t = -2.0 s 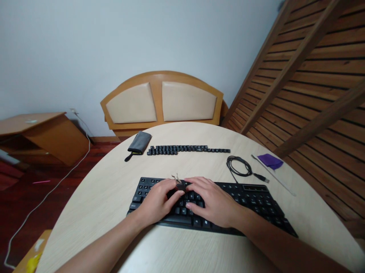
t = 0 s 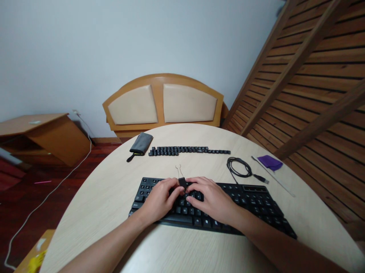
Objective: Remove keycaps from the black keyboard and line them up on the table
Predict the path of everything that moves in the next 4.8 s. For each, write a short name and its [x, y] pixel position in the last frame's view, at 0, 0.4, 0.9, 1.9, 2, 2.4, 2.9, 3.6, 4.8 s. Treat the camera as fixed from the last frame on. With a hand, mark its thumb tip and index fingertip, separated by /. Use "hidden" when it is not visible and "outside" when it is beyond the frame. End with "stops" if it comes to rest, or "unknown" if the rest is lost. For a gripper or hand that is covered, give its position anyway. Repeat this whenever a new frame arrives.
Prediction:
black keycap: hidden hidden [186, 191] [187, 193] [187, 194] [186, 194] [191, 188] [187, 151] [182, 154]
right hand: [188, 198]/[186, 194] [188, 198]/[185, 193] [189, 196]/[185, 192] [190, 197]/[187, 191] [189, 198]/[186, 193] [187, 198]/[186, 196] [191, 187]/[190, 187] [187, 152]/[184, 148] [183, 155]/[180, 152]

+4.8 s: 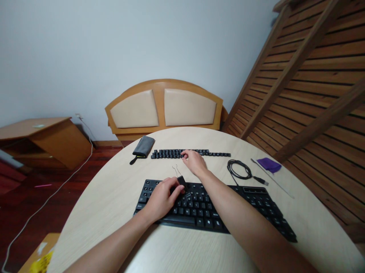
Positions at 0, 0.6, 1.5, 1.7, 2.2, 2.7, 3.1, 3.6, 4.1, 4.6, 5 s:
black wire keycap puller: [181, 180] [181, 181] [188, 180] [186, 180] [186, 182] [186, 182] [191, 185] stops
left hand: [183, 185]/[183, 193] [183, 186]/[183, 193] [190, 186]/[191, 192] [189, 185]/[190, 192] [190, 187]/[190, 194] [190, 187]/[189, 195] [193, 192]/[192, 197] [191, 191]/[191, 197] stops
right hand: [184, 158]/[181, 155] [188, 167]/[185, 155] [198, 190]/[192, 188] [199, 191]/[193, 192] [198, 191]/[194, 192] [198, 191]/[194, 193] [200, 191]/[194, 192] [202, 193]/[196, 195] [197, 201]/[195, 196] stops

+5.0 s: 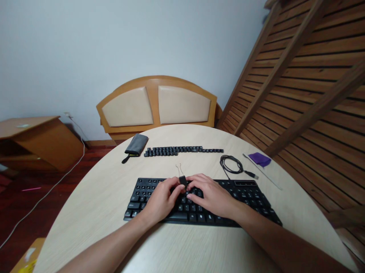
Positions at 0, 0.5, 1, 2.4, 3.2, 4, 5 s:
black keycap: hidden [187, 189] [188, 189] [191, 181] [185, 149] [180, 153] [179, 153]
right hand: [189, 195]/[188, 192] [188, 194]/[188, 191] [190, 195]/[189, 189] [192, 183]/[191, 180] [186, 151]/[183, 148] [183, 155]/[179, 152] [181, 155]/[178, 150]

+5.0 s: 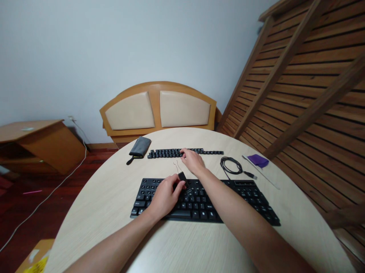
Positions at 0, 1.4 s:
right hand: [183, 157]/[180, 152] [192, 208]/[188, 186]

